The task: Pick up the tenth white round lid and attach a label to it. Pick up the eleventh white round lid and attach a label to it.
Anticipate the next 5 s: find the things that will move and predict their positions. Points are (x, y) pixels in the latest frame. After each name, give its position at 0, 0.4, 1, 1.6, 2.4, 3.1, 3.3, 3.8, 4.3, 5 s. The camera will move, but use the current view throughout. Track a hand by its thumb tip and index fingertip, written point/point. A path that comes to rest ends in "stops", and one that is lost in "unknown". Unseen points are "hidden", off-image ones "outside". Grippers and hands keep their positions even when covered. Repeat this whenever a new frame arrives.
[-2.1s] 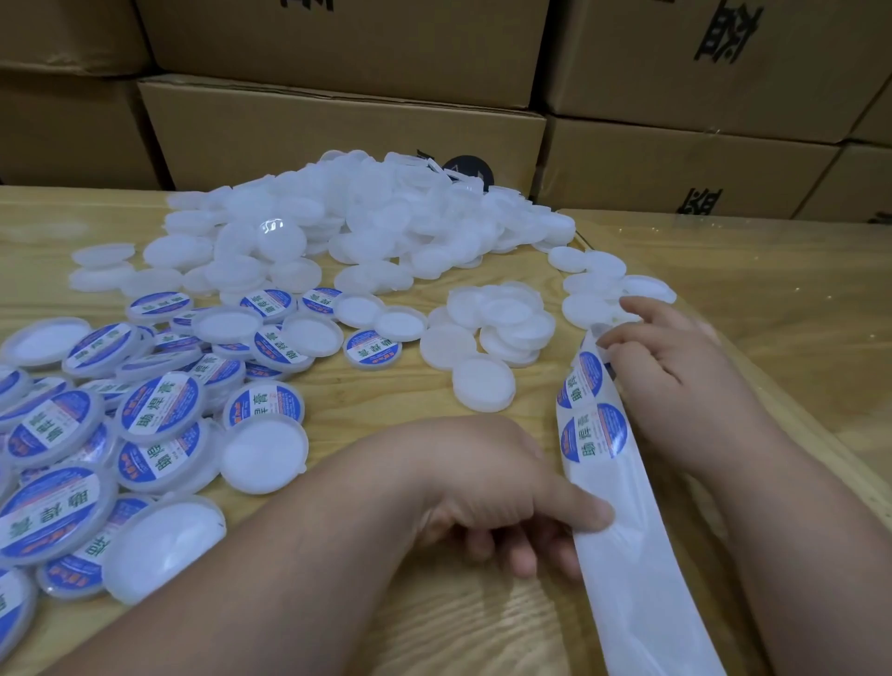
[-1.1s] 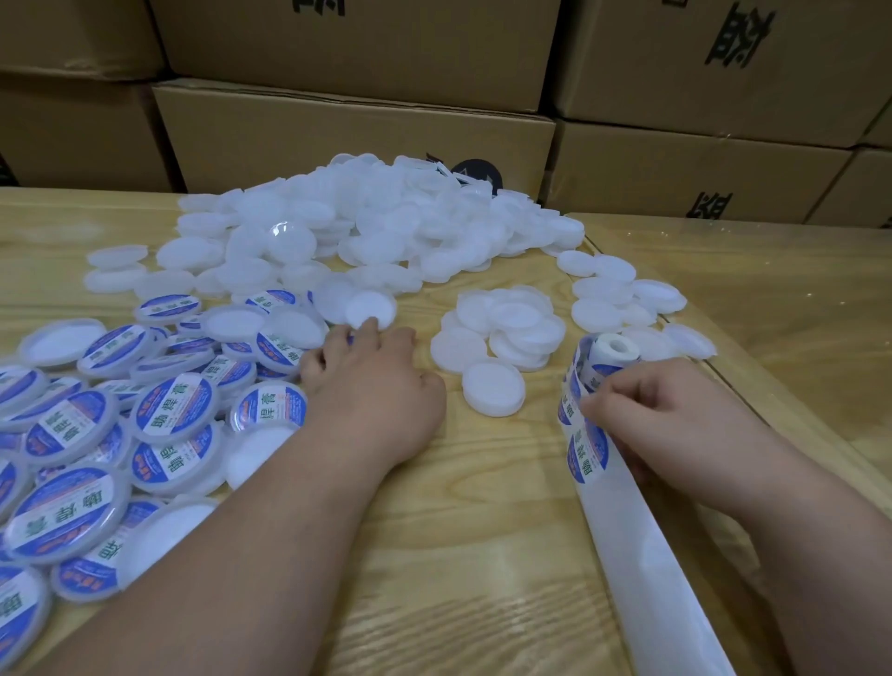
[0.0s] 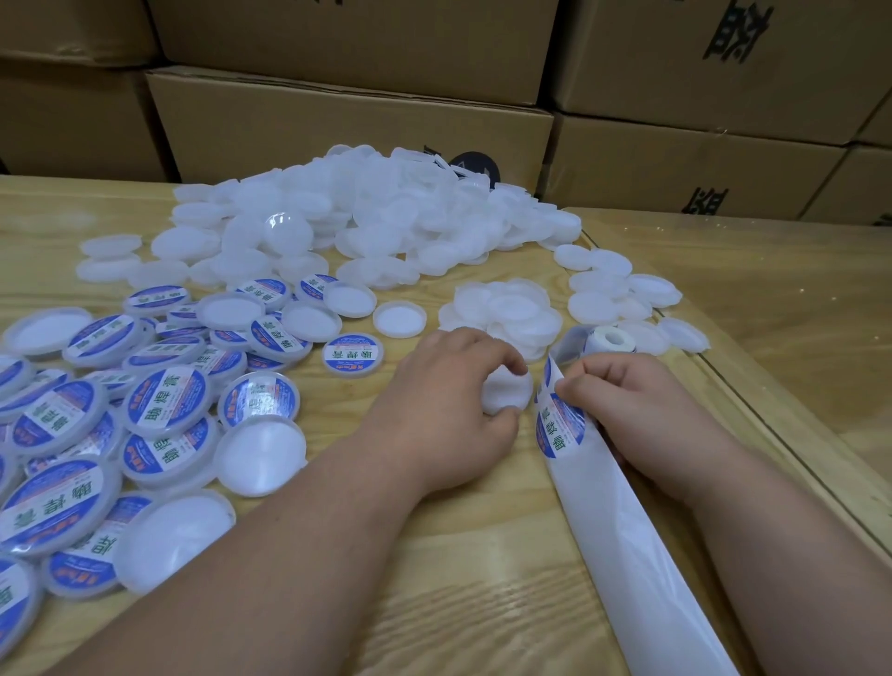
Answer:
label backing strip with roll: (613, 516) (615, 518) (620, 521) (637, 526) (628, 527) (616, 518) stops
white round lid: (506, 387) (499, 358) (521, 386) (529, 399) (482, 362) (455, 339) (461, 343) (474, 340) (507, 361) (514, 364)
round blue label: (560, 424) (564, 417) (566, 420) (568, 423) (538, 376) (518, 353) (530, 352) (557, 329) (518, 369) (519, 369)
left hand: (513, 405)/(524, 369) (518, 346)/(536, 348) (571, 406)/(566, 372) (560, 400)/(573, 391) (523, 369)/(528, 363) (498, 336)/(503, 331) (505, 342)/(510, 339) (458, 314)/(503, 293) (491, 369)/(541, 332) (511, 353)/(556, 333)
right hand: (554, 388)/(561, 417) (569, 382)/(579, 407) (569, 394)/(557, 411) (564, 397)/(583, 411) (594, 376)/(631, 397) (550, 352)/(568, 330) (552, 356)/(568, 326) (586, 333)/(598, 300) (550, 359)/(557, 325) (549, 358)/(561, 324)

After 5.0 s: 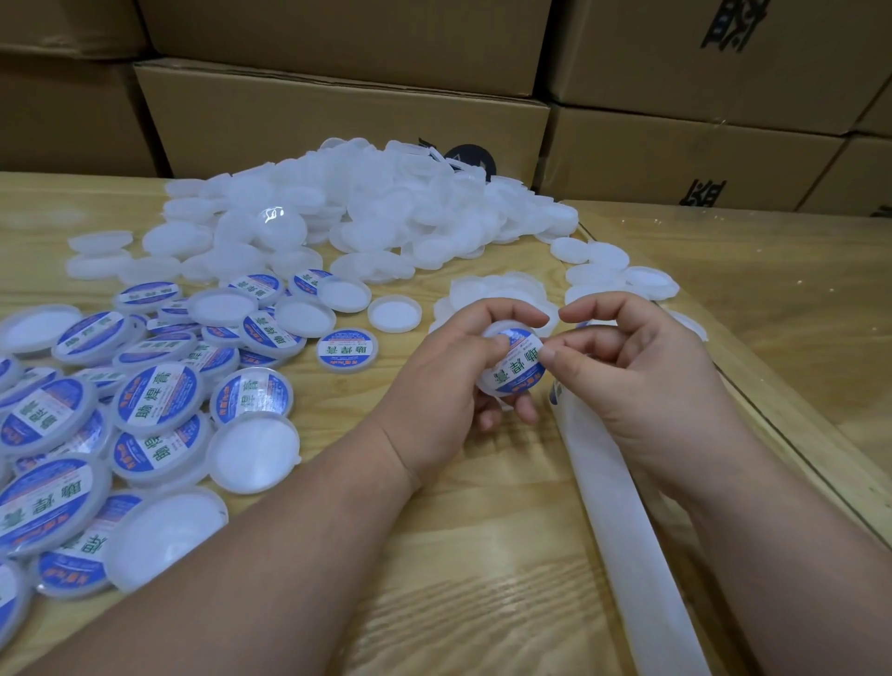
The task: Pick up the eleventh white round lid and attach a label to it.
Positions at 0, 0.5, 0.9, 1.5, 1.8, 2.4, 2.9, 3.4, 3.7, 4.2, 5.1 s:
label backing strip with roll: (617, 516) (617, 516) (617, 516) (617, 516) (617, 516) (617, 516) (617, 516) (617, 516) (617, 516) (602, 507) (596, 515)
white round lid: (509, 357) (508, 357) (488, 339) (476, 333) (464, 335) (377, 293) (347, 288) (313, 283) stops
white round lid: (494, 386) (494, 386) (494, 386) (494, 386) (494, 386) (494, 386) (494, 386) (494, 386) (494, 386) (496, 383) (478, 362)
round blue label: (514, 361) (513, 358) (490, 339) (476, 333) (464, 335) (377, 291) (355, 288) (330, 284) (313, 282) stops
left hand: (506, 346)/(551, 325) (511, 369)/(557, 326) (512, 384)/(526, 307) (530, 333)/(513, 300) (485, 278)/(496, 295) (369, 292)/(397, 292) (328, 272)/(250, 303) (353, 280)/(231, 264) (387, 288)/(333, 211) (541, 407)/(510, 351) (547, 350)/(504, 333)
right hand: (545, 350)/(556, 316) (537, 348)/(559, 317) (578, 370)/(553, 323) (625, 357)/(620, 333) (618, 351)/(613, 336) (612, 353)/(601, 338) (612, 353)/(600, 336) (620, 347)/(607, 345) (617, 342)/(609, 376) (578, 383)/(602, 403) (545, 370)/(535, 386)

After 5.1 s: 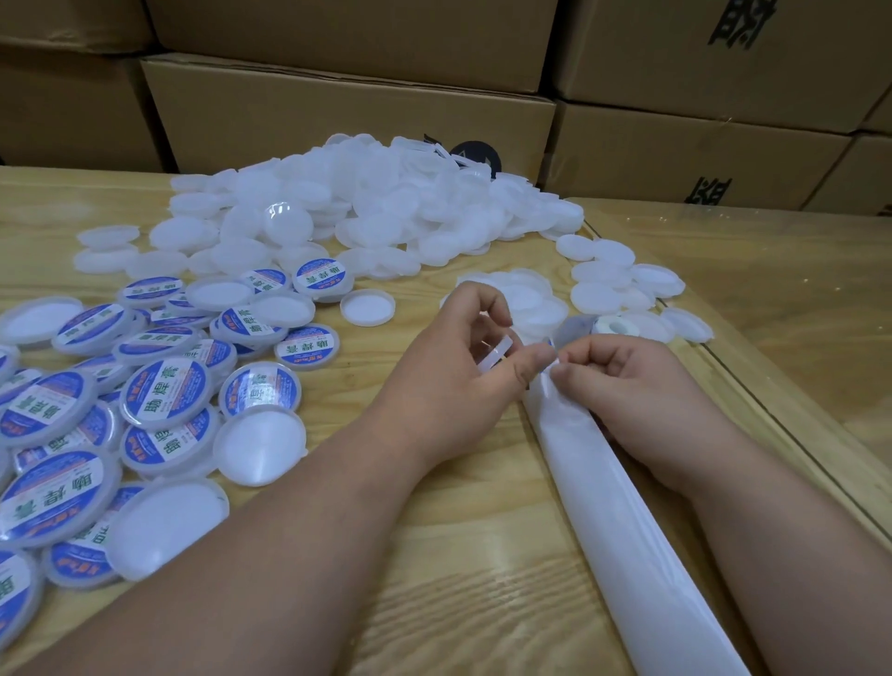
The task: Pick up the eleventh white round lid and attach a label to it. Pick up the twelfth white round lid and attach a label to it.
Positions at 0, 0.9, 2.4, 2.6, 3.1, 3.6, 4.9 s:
label backing strip with roll: (606, 509) (613, 512) (594, 504) (594, 502) (595, 499) (579, 505) (579, 502)
white round lid: (495, 354) (474, 333) (468, 336) (453, 338) (475, 320) (488, 333) (502, 344)
round blue label: hidden hidden (547, 314) (543, 318) (545, 318) (512, 340) (508, 343)
left hand: (556, 346)/(513, 329) (481, 335)/(508, 330) (462, 280)/(486, 293) (441, 301)/(479, 299) (466, 297)/(473, 278) (472, 345)/(501, 300) (498, 317)/(518, 305)
right hand: (552, 366)/(542, 382) (567, 382)/(545, 333) (563, 325)/(574, 312) (557, 330)/(568, 316) (560, 328)/(573, 316) (529, 343)/(545, 334) (526, 344)/(540, 334)

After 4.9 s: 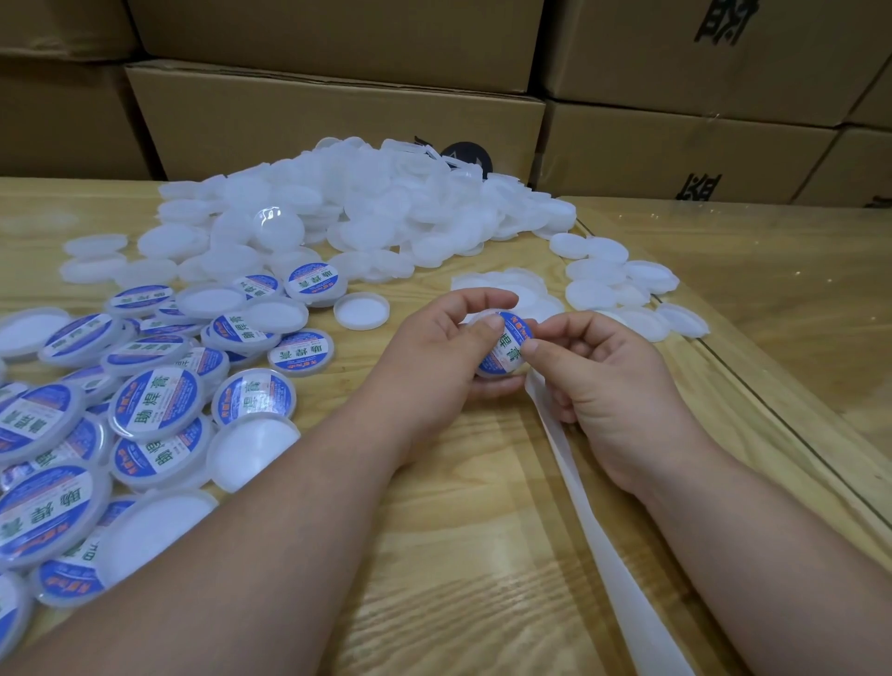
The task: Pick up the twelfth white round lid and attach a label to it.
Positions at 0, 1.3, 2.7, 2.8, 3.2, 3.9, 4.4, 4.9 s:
label backing strip with roll: (581, 502) (602, 497) (602, 497) (602, 497) (602, 497) (598, 515) (580, 505) (584, 501)
white round lid: (499, 344) (453, 316) (299, 312) (301, 310) (351, 320) stops
white round lid: hidden hidden (456, 334) (456, 334) (471, 337) (470, 338) (470, 344) (480, 348)
round blue label: (505, 343) (453, 316) (299, 309) (301, 309) (351, 320) stops
left hand: (494, 317)/(514, 305) (465, 271)/(485, 282) (318, 289)/(350, 272) (339, 276)/(386, 264) (475, 345)/(481, 303) (482, 336)/(463, 303) (474, 361)/(470, 313) (492, 348)/(484, 315)
right hand: (523, 344)/(537, 333) (611, 343)/(576, 332) (601, 352)/(576, 353) (601, 351)/(578, 349) (592, 339)/(580, 360) (536, 342)/(560, 378) (553, 361)/(571, 385) (552, 365)/(568, 386)

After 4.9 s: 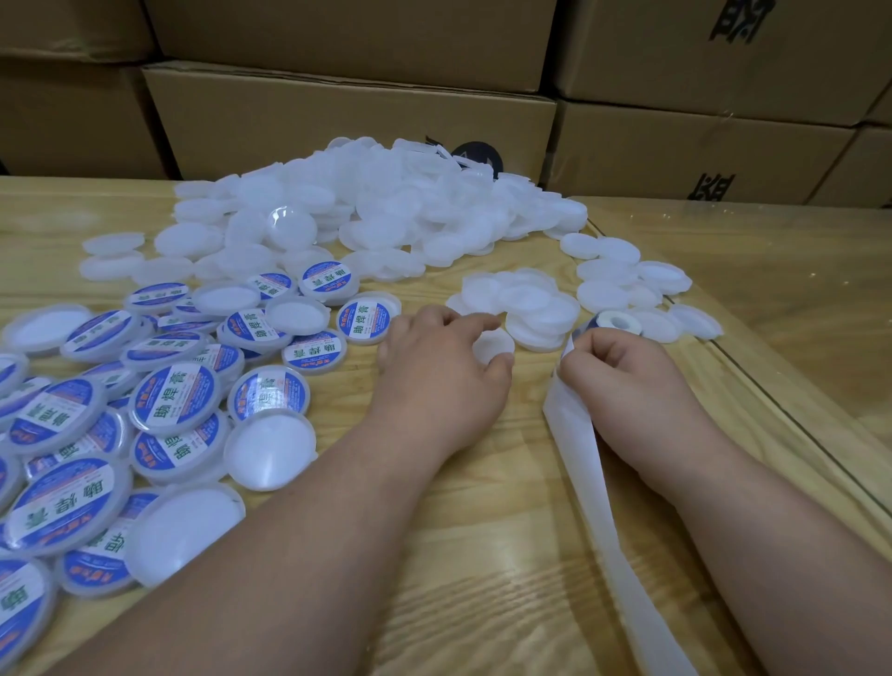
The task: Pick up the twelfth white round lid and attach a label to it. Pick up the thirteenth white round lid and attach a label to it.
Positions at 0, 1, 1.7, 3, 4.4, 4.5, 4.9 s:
label backing strip with roll: (596, 502) (600, 501) (597, 501) (599, 501) (609, 506) (611, 507) (629, 509)
white round lid: (492, 347) (488, 329) (497, 352) (493, 351) (459, 326) (456, 320) (469, 340)
round blue label: hidden hidden hidden hidden (519, 346) (521, 335) (557, 308)
left hand: (503, 348)/(495, 315) (494, 328)/(517, 304) (542, 354)/(548, 324) (515, 353)/(546, 339) (484, 334)/(524, 323) (486, 333)/(524, 322) (446, 309)/(473, 295)
right hand: (564, 365)/(580, 387) (557, 366)/(561, 378) (531, 367)/(529, 376) (551, 353)/(530, 354) (547, 348)/(550, 340) (550, 345)/(554, 342) (575, 334)/(582, 342)

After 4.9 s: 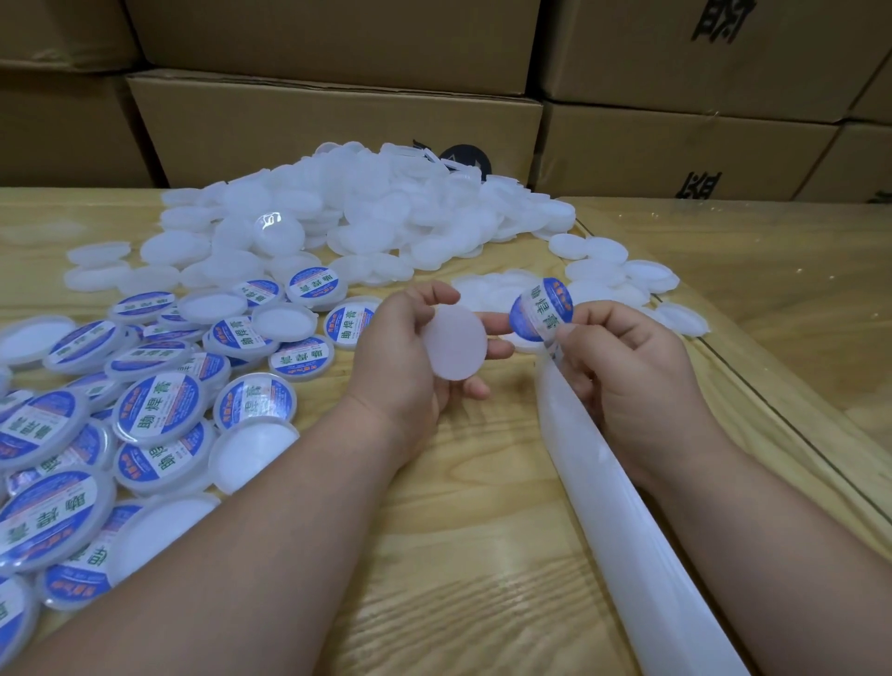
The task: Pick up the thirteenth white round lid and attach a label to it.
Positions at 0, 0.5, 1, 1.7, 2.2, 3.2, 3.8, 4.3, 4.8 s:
white round lid: (454, 343) (474, 343) (480, 348) (487, 349) (487, 348) (450, 299) (334, 298) (340, 318) (340, 318)
round blue label: (541, 309) (501, 354) (495, 347) (491, 347) (489, 347) (449, 296) (334, 297) (340, 316) (340, 316)
left hand: (431, 313)/(458, 298) (452, 324)/(500, 306) (466, 344)/(509, 312) (487, 334)/(516, 313) (473, 358)/(516, 315) (475, 302)/(464, 266) (326, 294)/(373, 278) (399, 272)/(446, 267) (505, 393)/(542, 331)
right hand: (559, 335)/(566, 343) (535, 359)/(534, 371) (519, 346)/(521, 370) (516, 347)/(514, 369) (513, 345)/(513, 364) (535, 337)/(517, 345) (538, 333)/(518, 340) (535, 334)/(517, 346) (535, 345)/(517, 353)

